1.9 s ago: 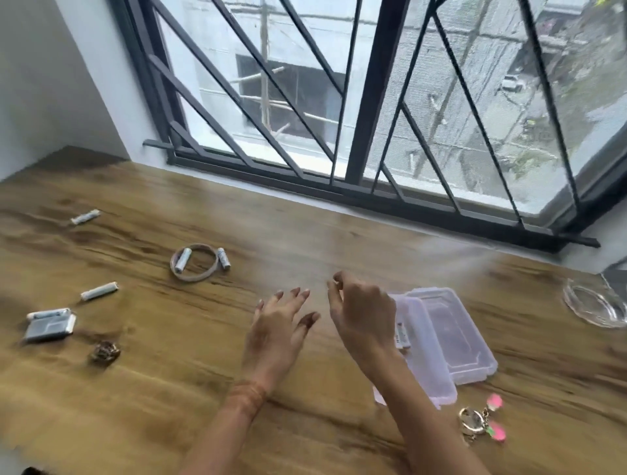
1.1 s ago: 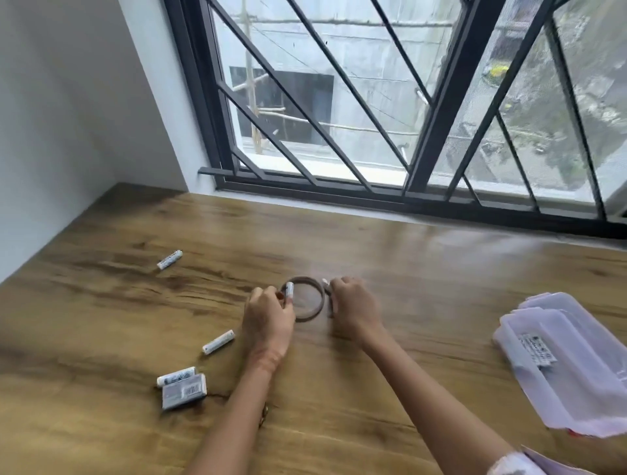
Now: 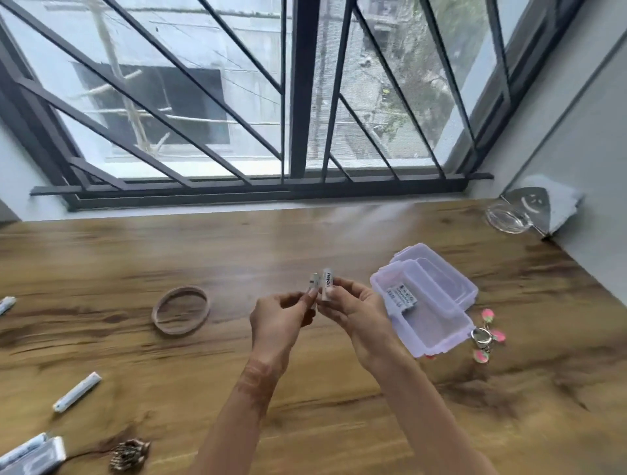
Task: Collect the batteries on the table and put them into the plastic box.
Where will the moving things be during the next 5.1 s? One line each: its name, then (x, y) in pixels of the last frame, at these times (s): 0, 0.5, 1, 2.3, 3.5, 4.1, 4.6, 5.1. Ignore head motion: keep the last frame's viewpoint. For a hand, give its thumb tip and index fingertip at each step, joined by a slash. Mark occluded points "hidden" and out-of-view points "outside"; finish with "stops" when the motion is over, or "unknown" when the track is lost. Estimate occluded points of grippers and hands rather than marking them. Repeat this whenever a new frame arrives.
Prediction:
white battery: (313, 283) (411, 288) (406, 317) hidden hidden hidden hidden hidden
white battery: (327, 284) (422, 288) (412, 317) hidden hidden hidden hidden hidden
white battery: (22, 451) (22, 451) (22, 451) (22, 451) (11, 437) outside outside (12, 394)
white battery: (76, 392) (76, 392) (76, 392) (76, 392) (40, 350) hidden hidden (74, 344)
white battery: (6, 306) (6, 306) (6, 306) (6, 306) (6, 306) hidden hidden (82, 327)
left hand: (316, 291)/(315, 296) (417, 304)/(428, 297) (394, 327)/(381, 301) (206, 360)/(195, 335) (4, 425)/(18, 410) outside outside (33, 398)/(24, 386)
right hand: (325, 291)/(322, 283) (409, 295)/(412, 303) (408, 329)/(426, 329) (211, 338)/(203, 332) (33, 354)/(31, 350) outside outside (64, 325)/(63, 320)

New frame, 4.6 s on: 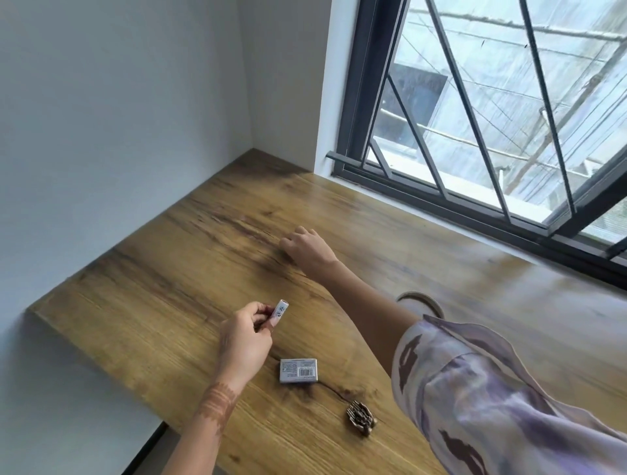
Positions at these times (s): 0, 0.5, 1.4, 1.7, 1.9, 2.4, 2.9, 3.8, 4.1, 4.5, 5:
white battery: (278, 312) (324, 318) outside outside outside outside outside outside outside hidden hidden
white battery: hidden (355, 301) outside outside outside outside outside outside outside hidden hidden
white battery: hidden (362, 289) outside outside outside outside outside outside outside hidden hidden
left hand: (275, 316)/(275, 312) (322, 324)/(321, 312) outside outside outside outside outside outside outside outside outside
right hand: (295, 242)/(287, 243) (354, 281)/(351, 276) outside outside outside outside outside outside outside outside outside

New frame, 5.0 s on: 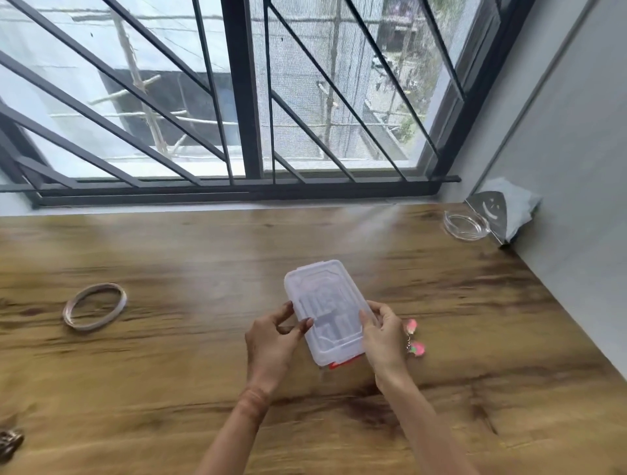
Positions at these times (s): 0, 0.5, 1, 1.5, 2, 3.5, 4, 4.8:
clear plastic box with red latches: (326, 319) (328, 320) (332, 323) (338, 326) (335, 322) (325, 297) (324, 296) (329, 309)
clear plastic lid: (328, 310) (329, 314) (332, 316) (338, 319) (336, 314) (323, 289) (322, 288) (329, 304)
left hand: (314, 319)/(294, 297) (325, 339)/(302, 299) (326, 354)/(312, 337) (334, 364)/(313, 343) (335, 369)/(323, 337) (298, 279)/(291, 268) (300, 273)/(294, 261) (314, 335)/(301, 311)
right hand: (361, 310)/(359, 304) (370, 322)/(368, 298) (365, 342)/(361, 321) (366, 347)/(360, 325) (366, 347)/(362, 321) (326, 260)/(318, 259) (326, 262)/(316, 256) (366, 310)/(362, 300)

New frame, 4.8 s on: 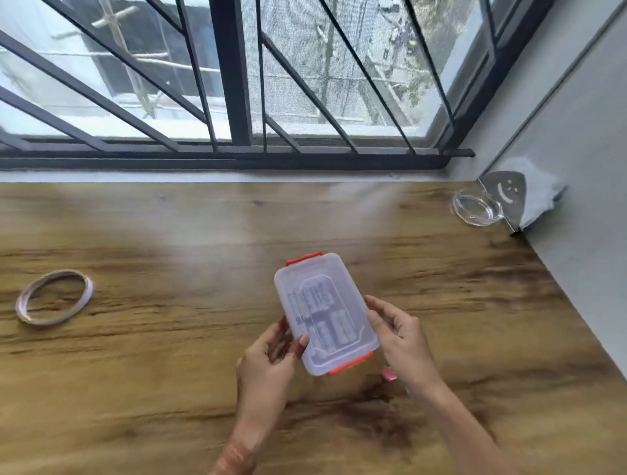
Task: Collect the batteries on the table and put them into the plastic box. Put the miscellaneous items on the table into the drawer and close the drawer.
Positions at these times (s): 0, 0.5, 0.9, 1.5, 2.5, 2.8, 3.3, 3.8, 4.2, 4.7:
clear plastic box with red latches: (326, 316) (341, 304) (461, 284) (532, 277) (525, 277) (539, 277) (539, 269) stops
clear plastic lid: (326, 312) (341, 300) (462, 280) (535, 273) (527, 274) (541, 272) (545, 259) stops
left hand: (308, 339)/(294, 311) (332, 330)/(328, 314) (471, 304)/(471, 287) (548, 283)/(551, 275) (555, 294)/(535, 280) (559, 302)/(519, 284) (376, 413)/(363, 386) outside outside outside
right hand: (367, 311)/(363, 297) (388, 313)/(386, 294) (533, 301)/(535, 291) (581, 314)/(599, 286) (572, 341)/(571, 306) (560, 333)/(573, 300) (432, 408)/(441, 364) outside outside outside

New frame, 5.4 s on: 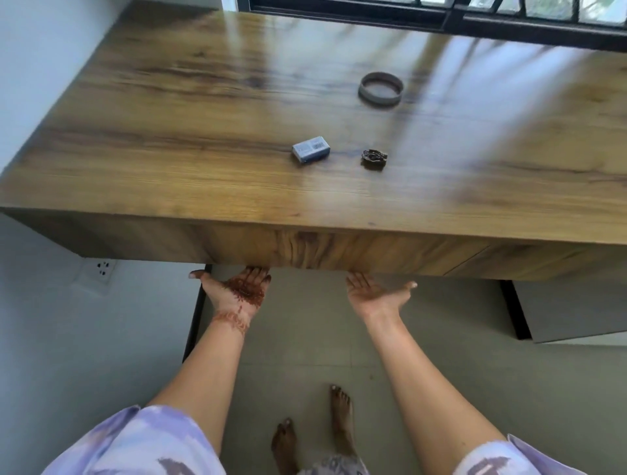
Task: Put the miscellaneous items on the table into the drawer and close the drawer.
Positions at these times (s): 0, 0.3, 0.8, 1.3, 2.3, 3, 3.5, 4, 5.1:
small matchbox: (311, 150) (311, 150) (311, 150) (311, 150) (311, 150) (311, 150) (311, 150) (314, 150) (373, 324)
dark hair claw clip: (373, 159) (373, 159) (373, 159) (373, 159) (373, 159) (373, 159) (373, 159) (371, 158) (417, 325)
wooden drawer: (265, 247) (265, 266) (266, 276) (264, 275) (251, 366) (249, 360) stops
left hand: (196, 262)/(253, 265) (193, 288)/(251, 288) (198, 301)/(257, 306) (293, 280)/(261, 232) (260, 468)/(237, 391) (311, 465)/(255, 389) (354, 220)/(325, 178) (318, 157)/(302, 136) (391, 327)/(365, 325)
right hand: (411, 277)/(357, 275) (412, 299)/(358, 295) (398, 307)/(362, 307) (338, 286)/(368, 251) (348, 459)/(377, 403) (360, 461)/(383, 395) (415, 237)/(433, 200) (384, 160)/(374, 138) (421, 324)/(422, 330)

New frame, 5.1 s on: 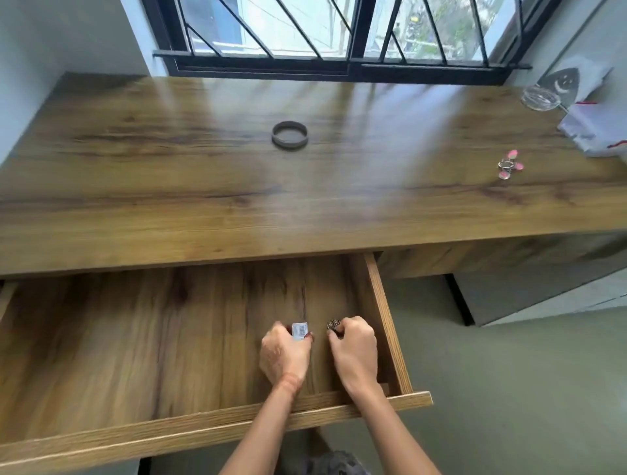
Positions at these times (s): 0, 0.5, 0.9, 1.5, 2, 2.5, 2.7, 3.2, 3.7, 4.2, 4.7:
thin tape ring: (289, 135) (289, 135) (289, 135) (289, 135) (290, 135) (306, 141) (323, 142) (350, 153) (342, 171) (249, 286) (220, 344)
keychain with pink charms: (508, 165) (508, 165) (508, 165) (508, 165) (508, 165) (508, 165) (508, 165) (505, 163) (446, 177) (297, 304) (261, 364)
left hand: (311, 331)/(291, 332) (321, 328)/(300, 333) (313, 294)/(305, 297) (313, 155)/(289, 131) (300, 155)/(279, 135) (301, 154)/(298, 149) (322, 153)/(318, 150) (351, 164)/(345, 160) (342, 188)/(337, 181) (242, 316)/(238, 306) (209, 356)/(208, 348)
right hand: (331, 324)/(335, 329) (333, 329)/(335, 329) (331, 303)/(337, 302) (399, 161)/(401, 167) (399, 165)/(398, 173) (455, 165)/(460, 164) (480, 165)/(505, 158) (500, 170)/(499, 172) (436, 185)/(439, 177) (292, 301)/(290, 302) (255, 341)/(260, 351)

